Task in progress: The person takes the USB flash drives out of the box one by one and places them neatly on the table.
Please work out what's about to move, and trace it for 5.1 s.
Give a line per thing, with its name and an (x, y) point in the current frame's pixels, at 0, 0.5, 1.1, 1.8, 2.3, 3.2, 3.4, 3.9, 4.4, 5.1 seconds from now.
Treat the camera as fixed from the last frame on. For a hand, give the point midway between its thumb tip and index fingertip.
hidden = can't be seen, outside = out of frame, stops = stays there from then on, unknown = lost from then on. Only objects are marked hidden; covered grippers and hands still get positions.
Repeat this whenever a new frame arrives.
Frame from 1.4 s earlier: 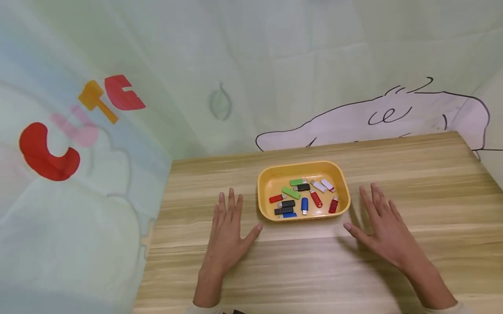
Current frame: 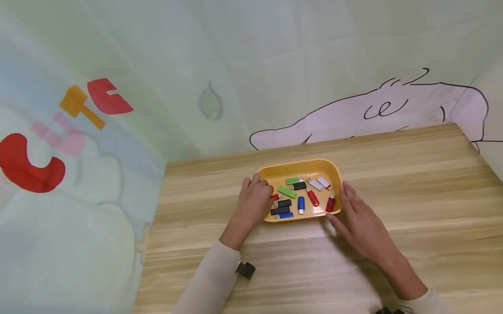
red USB flash drive: (275, 197) (275, 198) (274, 194) (267, 197) (263, 207) (261, 234) (263, 237) (267, 242) stops
left hand: (263, 196) (264, 199) (260, 197) (257, 199) (252, 209) (252, 235) (254, 239) (257, 245) stops

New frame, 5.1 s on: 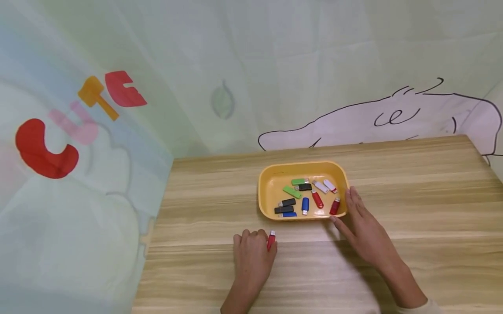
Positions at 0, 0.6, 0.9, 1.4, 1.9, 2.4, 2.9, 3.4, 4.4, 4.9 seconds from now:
left hand: (262, 243) (257, 232) (251, 219) (256, 206) (258, 199) (264, 199) (270, 196) (275, 198) (280, 199) (279, 200)

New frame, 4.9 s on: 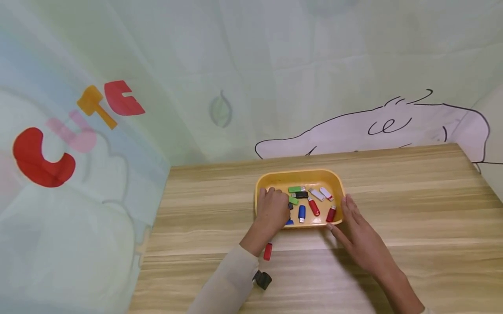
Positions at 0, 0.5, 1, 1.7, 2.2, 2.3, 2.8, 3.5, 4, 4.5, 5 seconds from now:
black USB flash drive: (290, 206) (289, 206) (288, 204) (288, 204) (285, 204) (284, 205) (282, 206) (282, 212) (282, 220) (278, 224) (278, 230)
left hand: (276, 207) (275, 207) (274, 206) (275, 209) (275, 208) (273, 209) (271, 209) (271, 216) (272, 224) (269, 225) (268, 231)

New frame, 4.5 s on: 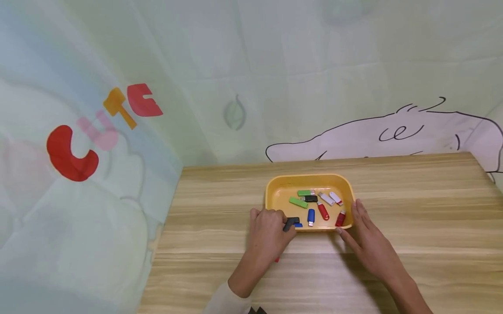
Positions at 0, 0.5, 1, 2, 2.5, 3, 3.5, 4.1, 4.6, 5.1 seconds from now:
black USB flash drive: (288, 225) (288, 231) (290, 240) (288, 247) (289, 250) stops
left hand: (278, 226) (278, 232) (279, 240) (276, 250) (279, 251) stops

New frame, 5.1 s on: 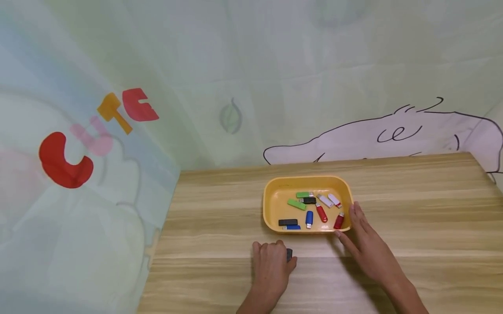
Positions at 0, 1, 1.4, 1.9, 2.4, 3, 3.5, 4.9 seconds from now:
left hand: (279, 256) (279, 242) (278, 235) (274, 223) (274, 218) stops

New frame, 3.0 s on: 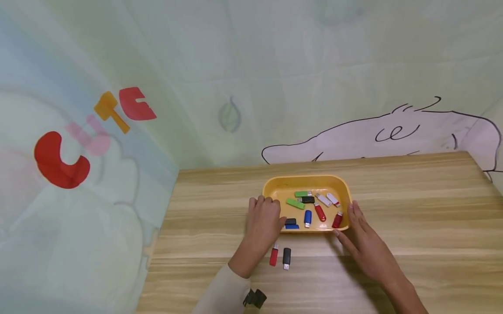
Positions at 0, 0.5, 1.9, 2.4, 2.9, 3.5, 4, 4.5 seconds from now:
long dark gray USB flash drive: (289, 222) (289, 222) (290, 218) (291, 216) (292, 212) (291, 211) (291, 214) (291, 222)
left hand: (272, 215) (271, 216) (275, 216) (277, 214) (278, 214) (277, 215) (278, 217) (279, 225)

